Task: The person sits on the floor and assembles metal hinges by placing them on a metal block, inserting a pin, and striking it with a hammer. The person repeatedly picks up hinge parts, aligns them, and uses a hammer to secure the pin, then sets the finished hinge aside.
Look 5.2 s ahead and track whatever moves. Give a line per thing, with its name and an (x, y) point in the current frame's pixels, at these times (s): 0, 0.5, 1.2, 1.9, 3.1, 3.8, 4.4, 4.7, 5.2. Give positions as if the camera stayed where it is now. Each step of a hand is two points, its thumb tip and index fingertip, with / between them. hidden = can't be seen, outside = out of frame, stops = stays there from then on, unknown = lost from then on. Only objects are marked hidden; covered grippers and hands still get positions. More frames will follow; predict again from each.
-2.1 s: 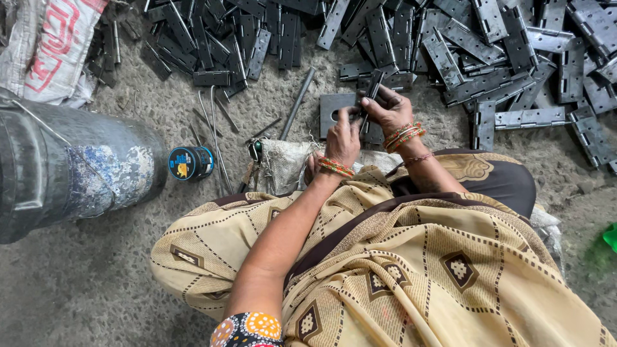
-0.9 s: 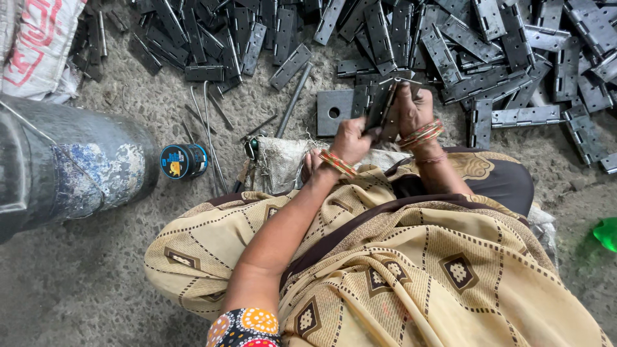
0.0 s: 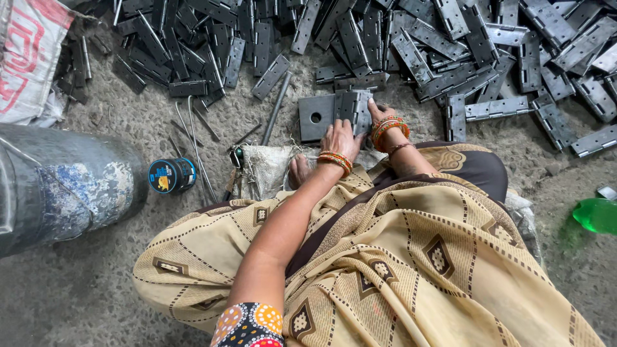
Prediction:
metal striking rod: (277, 108) (277, 108) (277, 108) (277, 108) outside (319, 9) (343, 96) (109, 64) (336, 105)
stack of metal hinges: (354, 112) (357, 106) (362, 92) (348, 110) (344, 104) (342, 104) (345, 106) (342, 108) (343, 113)
left hand: (359, 137)/(345, 127) (356, 131)/(335, 109) (350, 113)/(339, 90) (302, 122)/(304, 101) (192, 8)/outside (310, 84)/(309, 72) (327, 127)/(324, 121) (228, 106)/(231, 64) (322, 130)/(318, 125)
right hand: (368, 100)/(376, 106) (359, 109)/(369, 106) (358, 102)/(372, 88) (340, 117)/(339, 97) (338, 110)/(338, 92) (334, 112)/(334, 94) (333, 112)/(333, 96) (335, 113)/(333, 98) (332, 116)/(333, 102)

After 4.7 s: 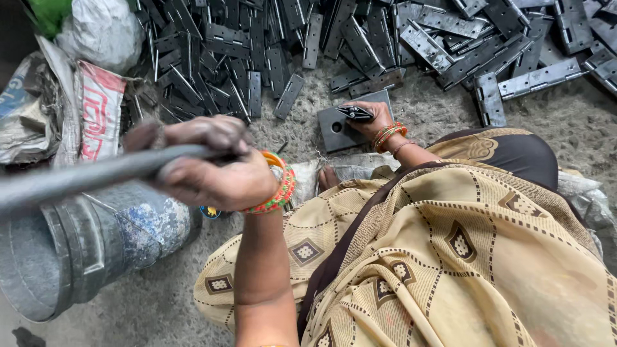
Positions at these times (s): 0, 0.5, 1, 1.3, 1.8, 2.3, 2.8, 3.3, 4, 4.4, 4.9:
metal striking rod: (101, 172) (341, 118) (346, 108) (310, 118) (309, 114) (310, 124) stops
stack of metal hinges: (356, 115) (359, 118) (355, 113) (352, 114) (381, 101) (346, 136) (165, 195) hidden hidden hidden hidden
left hand: (200, 170)/(200, 134) (333, 145)/(330, 139) (327, 135)/(324, 125) (315, 139)/(311, 145) (315, 134)/(307, 129) (354, 161)/(352, 152) (171, 216)/(176, 215) (96, 181)/(102, 177) (234, 49)/(229, 39) (228, 42)/(226, 33) (264, 94)/(261, 94)
right hand: (350, 122)/(344, 107) (349, 123)/(347, 109) (346, 123)/(341, 109) (344, 120)/(341, 106) (375, 88)/(384, 84) (341, 136)/(345, 116) (366, 112)/(360, 92) (382, 85)/(378, 74) (374, 93)/(373, 91) (372, 97)/(371, 95) (361, 96)/(360, 96)

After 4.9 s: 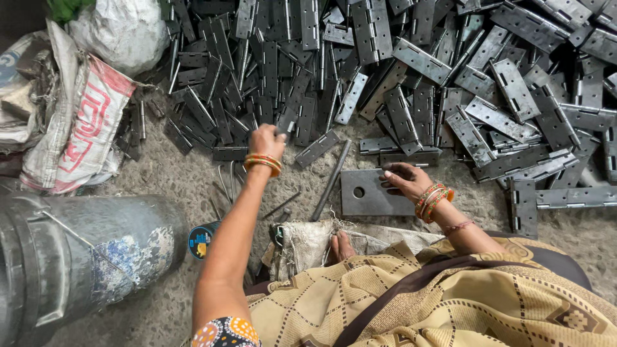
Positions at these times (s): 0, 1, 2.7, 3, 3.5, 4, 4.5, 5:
stack of metal hinges: hidden (404, 167) (398, 172) (395, 171) (406, 169) (399, 170) (394, 176) (393, 172)
open metal hinge: (371, 31) (364, 54) hidden hidden hidden hidden hidden hidden
dark metal hinge: hidden hidden hidden hidden hidden hidden (227, 93) (296, 132)
left hand: (283, 135)/(279, 134) (354, 57)/(350, 58) unknown
right hand: (387, 173)/(383, 168) (401, 166)/(408, 160) (394, 168)/(394, 165) (390, 168)/(393, 165) (401, 160)/(403, 159) (392, 165)/(396, 166) (390, 171)/(393, 173) (390, 166)/(393, 163)

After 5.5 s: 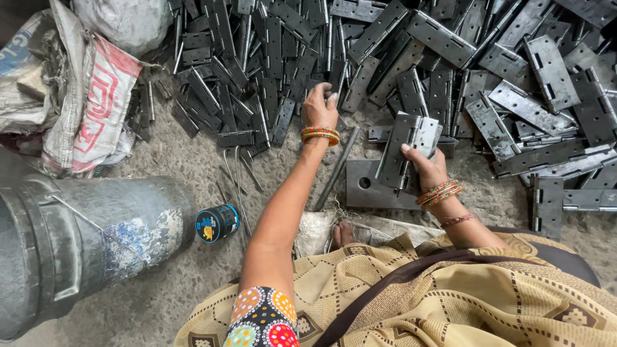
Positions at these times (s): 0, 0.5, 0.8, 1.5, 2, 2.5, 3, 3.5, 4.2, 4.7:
stack of metal hinges: (408, 151) (426, 136) (440, 119) (474, 141) (467, 161) (450, 171) (428, 169) (426, 168) (428, 164) (419, 152)
folded metal hinge: hidden (332, 90) (330, 116) (348, 152) (309, 113) (353, 141) (413, 158) (407, 159) hidden hidden
left hand: (337, 92)/(330, 83) (342, 113)/(318, 97) (339, 127)/(332, 123) (349, 182)/(340, 175) (324, 140)/(314, 131) (349, 166)/(340, 158) (393, 180)/(386, 174) (402, 179)/(388, 172) (393, 166)/(387, 149) (384, 169)/(378, 152)
right hand: (408, 147)/(407, 144) (425, 133)/(426, 130) (437, 118)/(442, 111) (476, 140)/(484, 128) (465, 157)/(468, 148) (447, 167)/(449, 157) (426, 157)/(420, 157) (417, 161)/(422, 155) (431, 166)/(433, 152) (446, 143)/(436, 139)

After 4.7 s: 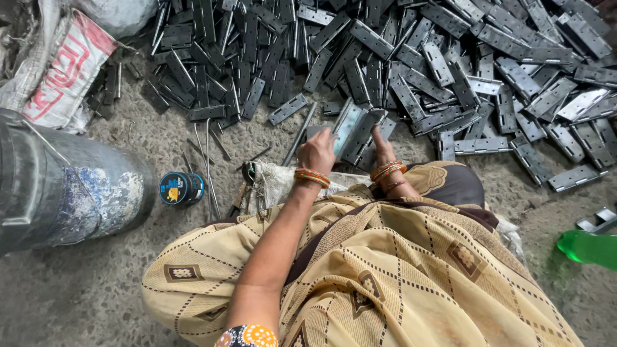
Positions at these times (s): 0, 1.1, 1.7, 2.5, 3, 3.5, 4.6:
metal striking rod: (300, 134) (300, 134) (309, 60) (345, 133) (295, 76) (334, 83) (299, 148)
stack of metal hinges: (360, 135) (355, 140) (353, 140) (352, 142) (346, 137) (345, 138) (368, 142)
left hand: (335, 139)/(331, 130) (298, 164)/(292, 153) (303, 100)/(306, 102) (333, 153)/(332, 149) (313, 120)/(310, 103) (331, 136)/(330, 124) (297, 159)/(293, 161)
right hand: (377, 129)/(372, 137) (344, 149)/(352, 133) (343, 146)/(350, 132) (340, 145)/(347, 131) (339, 146)/(344, 132) (339, 145)/(344, 132) (357, 137)/(378, 132)

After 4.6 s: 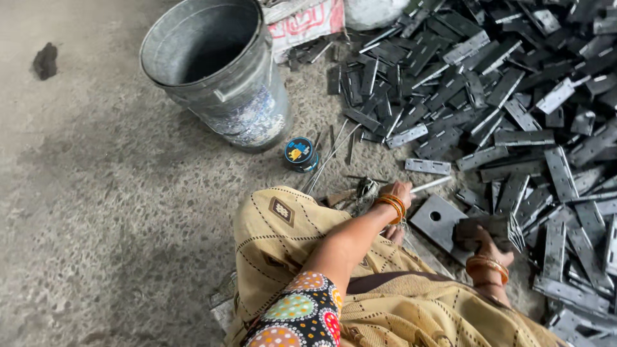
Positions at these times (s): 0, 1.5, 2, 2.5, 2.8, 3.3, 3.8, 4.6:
metal striking rod: (420, 187) (437, 184) stops
stack of metal hinges: (488, 234) (373, 201) (239, 30) hidden hidden hidden hidden hidden
folded metal hinge: (428, 167) (428, 167) (428, 167) (428, 167) (428, 167) (441, 165) (456, 162) (442, 209)
left hand: (412, 194)/(407, 192) (367, 226)/(374, 206) (237, 20)/(262, 35) (385, 119)/(385, 119) (432, 175)/(430, 166) (444, 165)/(451, 159) (460, 161)/(465, 158) (432, 221)/(431, 212)
right hand: (484, 223)/(503, 235) (378, 205)/(389, 183) (536, 268)/(539, 253) outside (547, 237)/(544, 231) (516, 222)/(516, 220) (507, 218)/(508, 216) (454, 217)/(457, 220)

